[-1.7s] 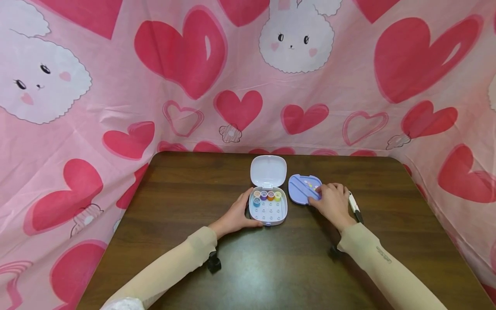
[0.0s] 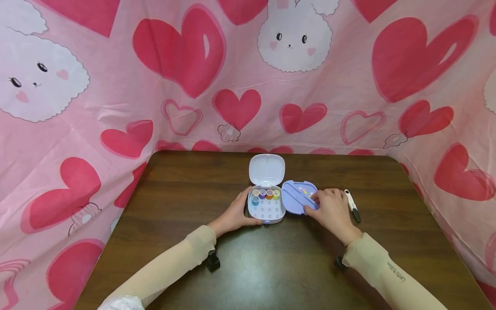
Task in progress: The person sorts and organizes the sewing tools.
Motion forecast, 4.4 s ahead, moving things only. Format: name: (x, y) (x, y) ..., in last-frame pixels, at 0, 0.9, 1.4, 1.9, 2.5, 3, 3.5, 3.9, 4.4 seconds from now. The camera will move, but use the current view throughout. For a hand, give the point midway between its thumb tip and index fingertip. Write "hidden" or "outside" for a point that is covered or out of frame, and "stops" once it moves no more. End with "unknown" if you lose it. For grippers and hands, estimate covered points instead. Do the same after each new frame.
purple divided tray: (299, 197) (278, 200) (270, 200) (267, 201) stops
right hand: (310, 206) (289, 209) (280, 210) (276, 210) stops

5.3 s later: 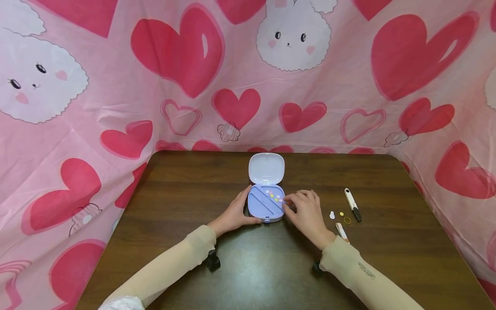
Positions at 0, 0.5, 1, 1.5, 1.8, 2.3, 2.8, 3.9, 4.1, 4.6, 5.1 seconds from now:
right hand: (284, 206) (301, 207) (316, 208) (334, 210) (344, 211) (349, 215) (346, 215) (346, 217) (347, 217) (348, 214) (346, 210)

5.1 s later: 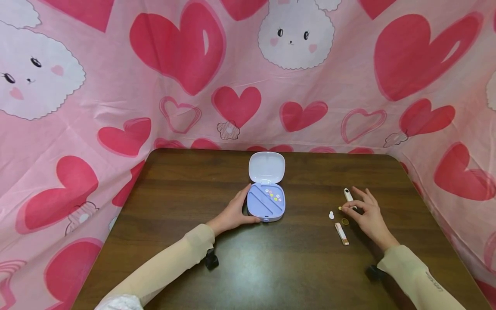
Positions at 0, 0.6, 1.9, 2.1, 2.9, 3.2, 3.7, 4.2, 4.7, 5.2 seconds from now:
small yellow button: (339, 208) (332, 203) (303, 197) (299, 195) (284, 194) (280, 193) (275, 193) stops
right hand: (346, 211) (338, 206) (307, 198) (303, 197) (287, 195) (282, 194) (277, 193) (277, 194) (278, 193) (283, 192)

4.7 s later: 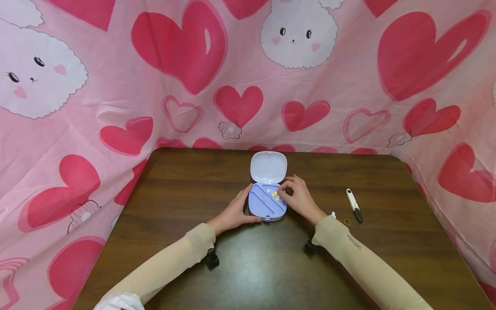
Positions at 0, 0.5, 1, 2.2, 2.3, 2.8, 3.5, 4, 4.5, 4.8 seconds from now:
right hand: (280, 193) (285, 192) (294, 194) (327, 203) (329, 204) (341, 210) (353, 221) stops

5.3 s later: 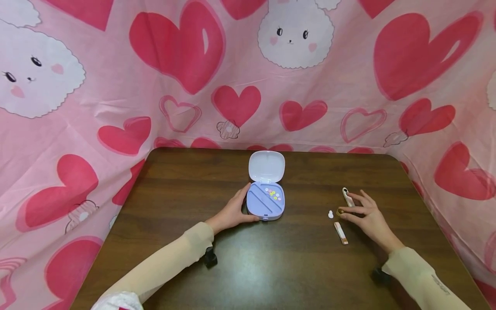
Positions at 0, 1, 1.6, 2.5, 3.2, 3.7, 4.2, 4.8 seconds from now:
gold thimble ring: (340, 213) (318, 207) (305, 203) (287, 200) (279, 200) (270, 204) (263, 206) (261, 206)
right hand: (344, 215) (322, 210) (308, 206) (288, 204) (280, 205) (270, 209) (263, 210) (260, 210)

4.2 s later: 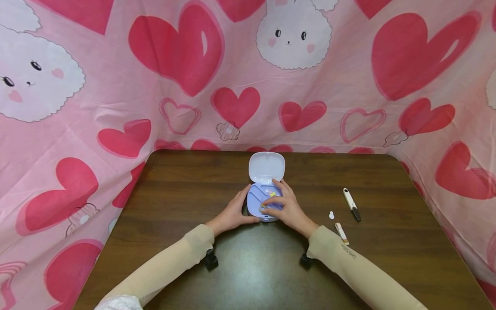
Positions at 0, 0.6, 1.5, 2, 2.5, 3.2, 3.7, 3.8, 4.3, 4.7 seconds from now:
right hand: (263, 211) (261, 211) (261, 209) (276, 204) (293, 202) (313, 203) (327, 207) (330, 208) (337, 211) (335, 216)

